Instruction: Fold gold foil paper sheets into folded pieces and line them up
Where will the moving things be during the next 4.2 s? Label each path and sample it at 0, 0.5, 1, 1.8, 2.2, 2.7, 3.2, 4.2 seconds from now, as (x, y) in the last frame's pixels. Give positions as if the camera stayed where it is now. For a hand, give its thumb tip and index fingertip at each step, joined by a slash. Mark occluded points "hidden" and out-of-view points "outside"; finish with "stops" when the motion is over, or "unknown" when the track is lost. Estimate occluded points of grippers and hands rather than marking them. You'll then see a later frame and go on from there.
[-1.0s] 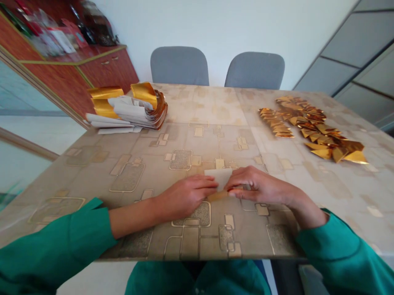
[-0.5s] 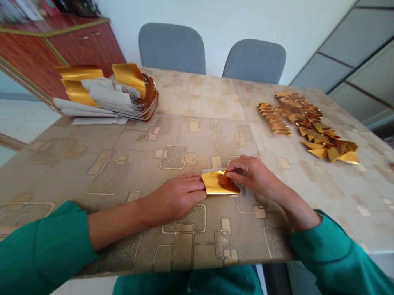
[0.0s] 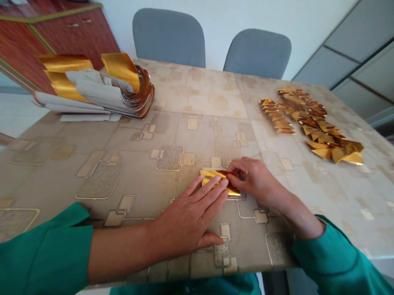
left hand: (224, 242)/(228, 193) (224, 242)/(227, 195) (224, 243)/(228, 200) (224, 242)/(228, 202) (223, 240)/(227, 202) (222, 237)/(228, 198) (201, 235)/(210, 200) (210, 205)/(208, 199)
right hand: (231, 175)/(231, 178) (230, 175)/(234, 179) (225, 174)/(231, 179) (224, 173)/(231, 177) (224, 173)/(228, 169) (234, 205)/(229, 200) (234, 209)/(230, 198) (228, 206)/(225, 192)

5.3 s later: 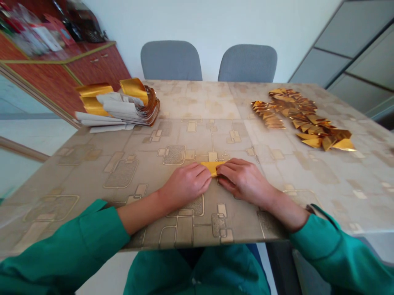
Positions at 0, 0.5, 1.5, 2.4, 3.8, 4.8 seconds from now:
left hand: (210, 177)/(206, 180) (208, 175)/(208, 173) (219, 204)/(218, 176) (218, 205)/(218, 177) (202, 198)/(208, 177) (209, 198)/(213, 178)
right hand: (220, 178)/(220, 179) (222, 176)/(223, 180) (220, 169)/(223, 172) (222, 167)/(225, 164) (221, 186)/(219, 179) (222, 191)/(218, 178)

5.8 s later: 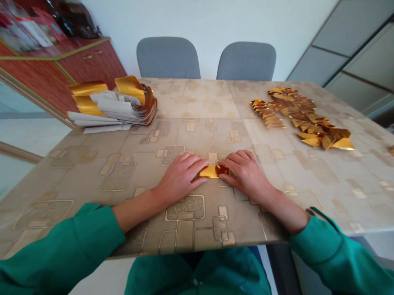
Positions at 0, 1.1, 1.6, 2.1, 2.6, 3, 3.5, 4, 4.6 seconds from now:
left hand: (209, 177)/(210, 163) (210, 184)/(209, 174) (207, 183)/(206, 175) (202, 171)/(206, 166) (195, 172)/(202, 176) (207, 187)/(212, 183) (204, 181)/(202, 181) (204, 180)/(200, 182) (202, 180)/(203, 184)
right hand: (219, 174)/(219, 165) (219, 177)/(221, 180) (219, 177)/(222, 182) (217, 178)/(214, 178) (213, 179)/(214, 181) (216, 179)/(217, 183) (216, 186)/(218, 185) (215, 183)/(219, 185) (217, 183)/(217, 182)

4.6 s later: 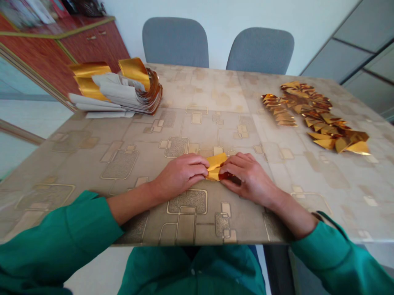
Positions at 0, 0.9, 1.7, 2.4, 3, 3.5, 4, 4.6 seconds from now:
left hand: (206, 175)/(206, 179) (204, 174)/(199, 175) (202, 172)/(195, 172) (210, 200)/(214, 180) (209, 200)/(216, 179) (199, 195)/(204, 178) (199, 180)/(201, 176) (206, 184)/(207, 183)
right hand: (221, 179)/(221, 178) (219, 173)/(225, 177) (220, 172)/(224, 176) (221, 173)/(224, 172) (223, 180)/(220, 179) (230, 184)/(227, 180) (224, 178)/(228, 182) (224, 168)/(226, 174)

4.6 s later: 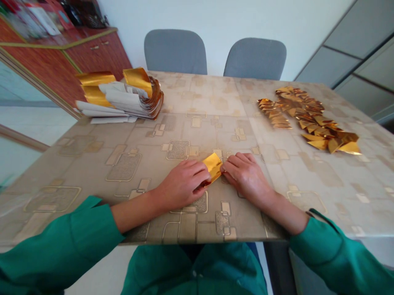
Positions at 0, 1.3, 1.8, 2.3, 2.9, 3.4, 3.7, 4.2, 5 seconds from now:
gold foil paper sheet: (212, 168) (210, 170) (213, 170) (213, 171) (213, 173) (213, 179) (213, 179) (211, 179) (211, 176)
left hand: (206, 184)/(207, 183) (205, 185)/(204, 186) (207, 178)/(205, 183) (206, 183)/(202, 184) (207, 185)/(211, 167) (200, 185)/(212, 170) (204, 193)/(213, 181) (203, 200)/(209, 188) (213, 230)/(216, 199)
right hand: (223, 169)/(225, 174) (212, 184)/(214, 184) (220, 164)/(217, 157) (222, 168)/(222, 172) (224, 174)/(221, 177) (226, 184)/(221, 188) (227, 189)/(220, 189) (225, 199)/(214, 187) (220, 172)/(217, 175)

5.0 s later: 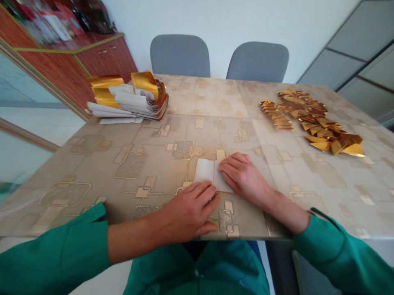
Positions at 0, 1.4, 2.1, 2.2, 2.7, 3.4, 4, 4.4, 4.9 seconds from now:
gold foil paper sheet: (214, 175) (216, 176) (215, 176) (215, 176) (215, 172) (214, 168) (215, 169) (217, 168) (217, 166)
left hand: (216, 228)/(219, 198) (202, 182)/(208, 183) (204, 178)/(208, 176) (205, 178)/(208, 177) (208, 178)/(207, 179) (207, 172)/(198, 173) (214, 182)/(215, 180) (212, 180)/(213, 179) (212, 179)/(218, 174)
right hand: (223, 172)/(220, 174) (230, 188)/(222, 181) (223, 203)/(222, 182) (222, 205)/(222, 181) (220, 191)/(224, 185) (222, 178)/(225, 181) (224, 175)/(224, 174) (228, 172)/(227, 175) (219, 177)/(224, 176)

